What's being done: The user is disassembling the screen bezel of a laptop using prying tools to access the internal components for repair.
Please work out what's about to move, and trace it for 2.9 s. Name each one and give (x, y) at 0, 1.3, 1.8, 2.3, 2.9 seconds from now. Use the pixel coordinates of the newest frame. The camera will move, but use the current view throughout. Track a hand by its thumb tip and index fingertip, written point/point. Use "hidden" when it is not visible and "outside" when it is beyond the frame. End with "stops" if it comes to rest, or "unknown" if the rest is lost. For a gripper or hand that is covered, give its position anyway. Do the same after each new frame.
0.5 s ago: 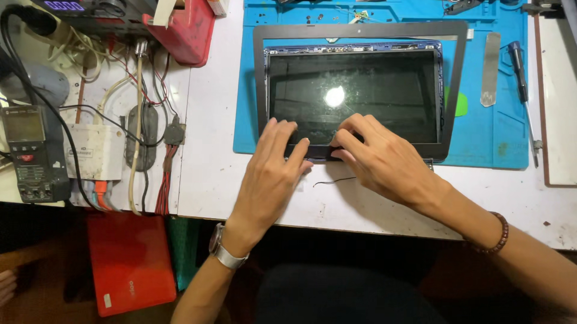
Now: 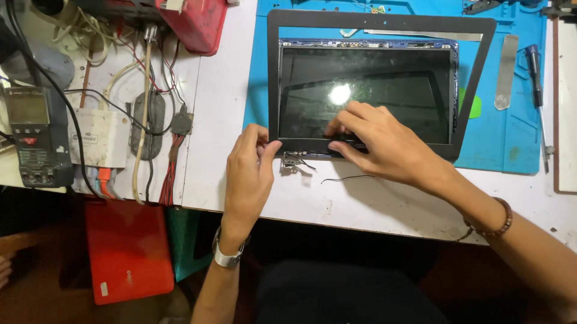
left hand: (278, 141)/(270, 143) (268, 146)/(265, 120) (270, 145)/(267, 116) stops
right hand: (332, 147)/(335, 137) (289, 133)/(291, 132) (281, 135)/(284, 130) stops

